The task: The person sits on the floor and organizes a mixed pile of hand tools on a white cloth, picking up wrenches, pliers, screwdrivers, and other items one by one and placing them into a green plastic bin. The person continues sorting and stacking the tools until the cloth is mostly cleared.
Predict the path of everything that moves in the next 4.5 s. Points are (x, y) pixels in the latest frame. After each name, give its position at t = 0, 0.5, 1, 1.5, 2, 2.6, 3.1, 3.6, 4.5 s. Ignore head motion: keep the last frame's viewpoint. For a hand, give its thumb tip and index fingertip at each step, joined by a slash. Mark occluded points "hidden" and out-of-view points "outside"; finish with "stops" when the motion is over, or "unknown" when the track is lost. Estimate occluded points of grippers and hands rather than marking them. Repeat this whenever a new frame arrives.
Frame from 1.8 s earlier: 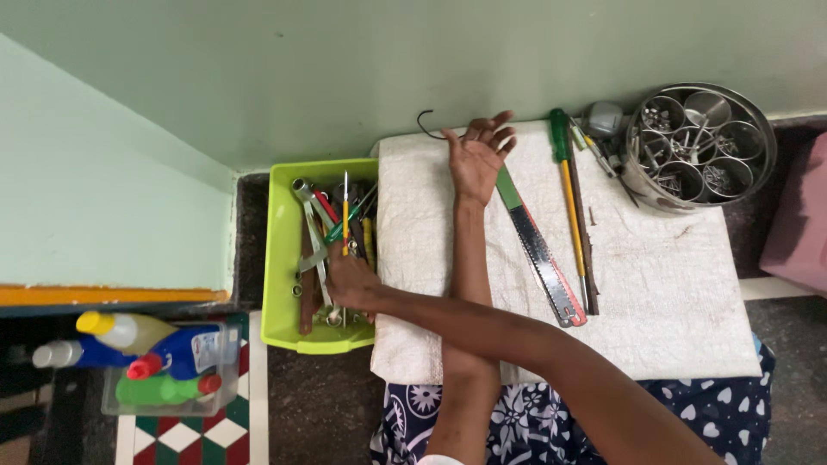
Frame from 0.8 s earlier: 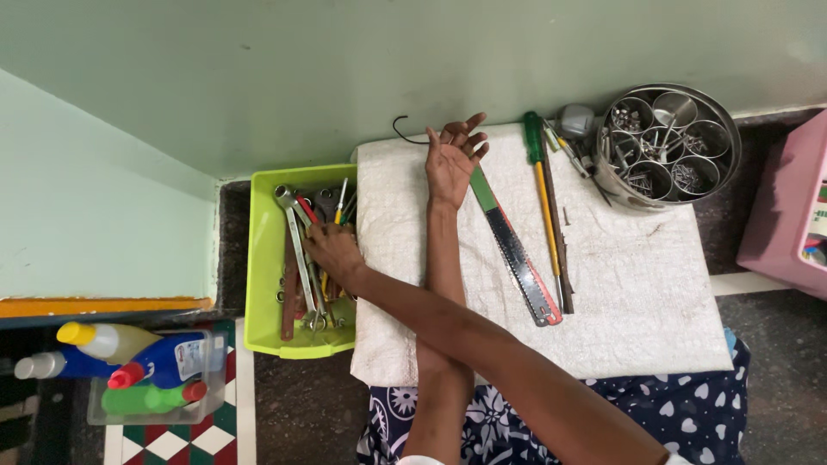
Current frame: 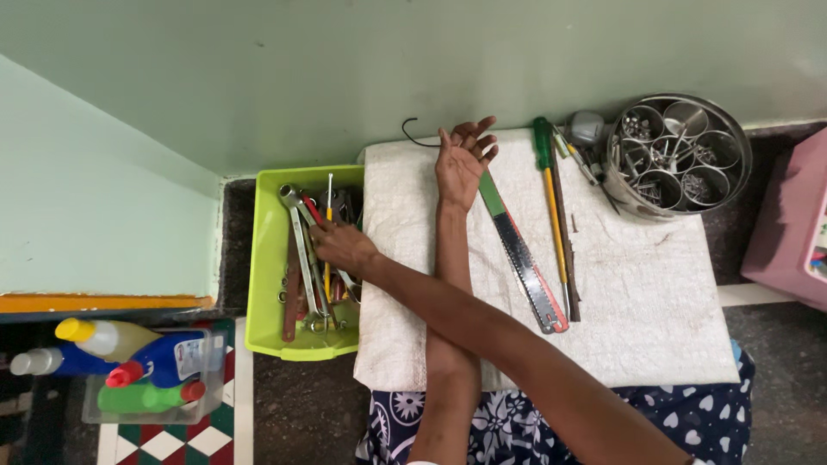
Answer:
large green-handled screwdriver with yellow shaft: (554, 213) (554, 213) (542, 220) (477, 198) (448, 186) (476, 170) (428, 143) (230, 208) (315, 264)
left hand: (464, 303)/(456, 281) (447, 135)/(476, 124) (456, 136)/(473, 128) (439, 147)/(463, 124) (363, 173)/(371, 152) (415, 137)/(392, 122) (379, 168)/(398, 181) (236, 245)/(274, 251) (280, 218)/(282, 224)
right hand: (340, 248)/(330, 242) (451, 162)/(441, 135) (537, 174)/(542, 164) (464, 184)/(471, 146) (469, 202)/(487, 181) (509, 183)/(517, 179) (554, 166)/(558, 155) (547, 188)/(551, 177) (549, 185)/(557, 170)

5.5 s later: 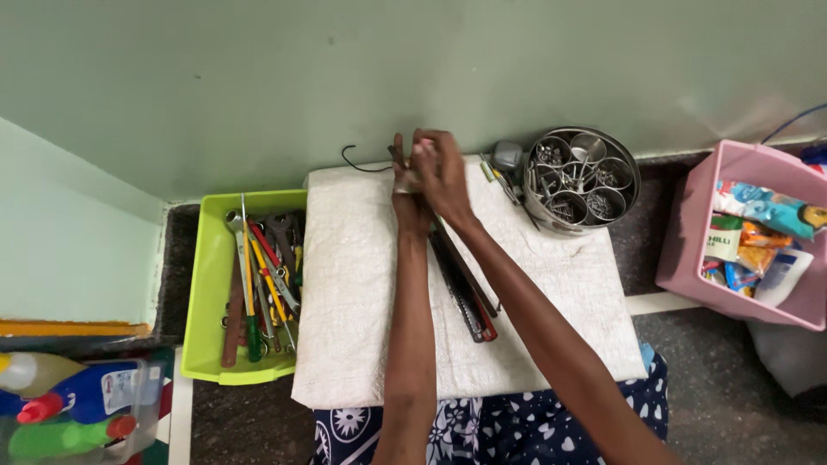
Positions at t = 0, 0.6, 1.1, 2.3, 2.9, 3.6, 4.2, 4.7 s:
long rusty metal file: (450, 239) (433, 229) (439, 233) (273, 283) stops
small tester screwdriver with yellow band: (504, 183) (504, 183) (504, 183) (504, 183) (504, 180) (429, 188) (277, 247) (280, 228)
thin dark metal rod: (525, 211) (525, 211) (525, 211) (525, 211) (525, 211) (525, 211) (525, 211) (510, 223)
left hand: (397, 161)/(398, 135) (380, 170)/(378, 144) (374, 172)/(378, 145) (386, 159)/(399, 140) (399, 160)/(408, 140) (416, 161)/(422, 158) (393, 157)/(429, 142) (411, 155)/(429, 142)
right hand: (419, 150)/(420, 140) (436, 248)/(434, 204) (434, 239)/(442, 238) (328, 226)/(323, 208) (501, 189)/(504, 187) (427, 194)/(440, 197) (265, 248)/(281, 249) (509, 202)/(507, 207)

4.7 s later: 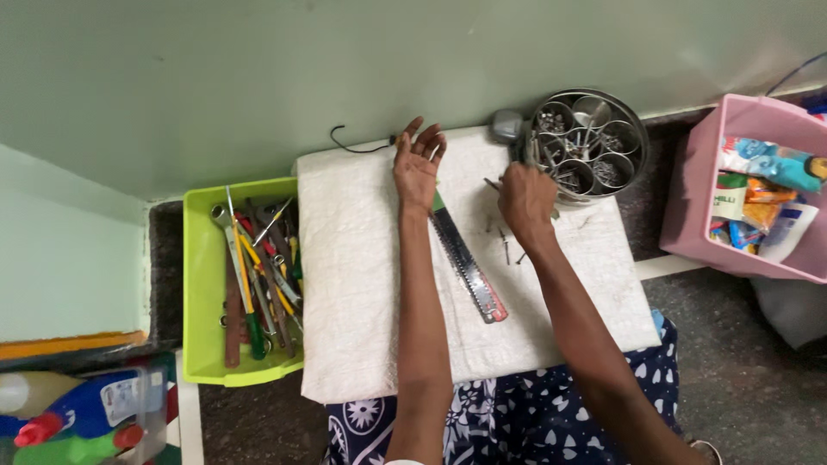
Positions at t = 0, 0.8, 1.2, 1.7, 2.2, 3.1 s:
thin dark metal rod: (512, 199) (413, 222) (289, 257) hidden hidden hidden
grey tape measure: (507, 125) (507, 125) (507, 125) (504, 127) (414, 155) (282, 241)
left hand: (403, 136)/(420, 121) (381, 145)/(402, 127) (378, 146)/(399, 125) (386, 142)/(405, 121) stops
right hand: (509, 178)/(507, 183) (396, 201)/(398, 196) (277, 243)/(288, 241) (498, 149)/(504, 125) (402, 174)/(421, 134) (503, 161)/(502, 152)

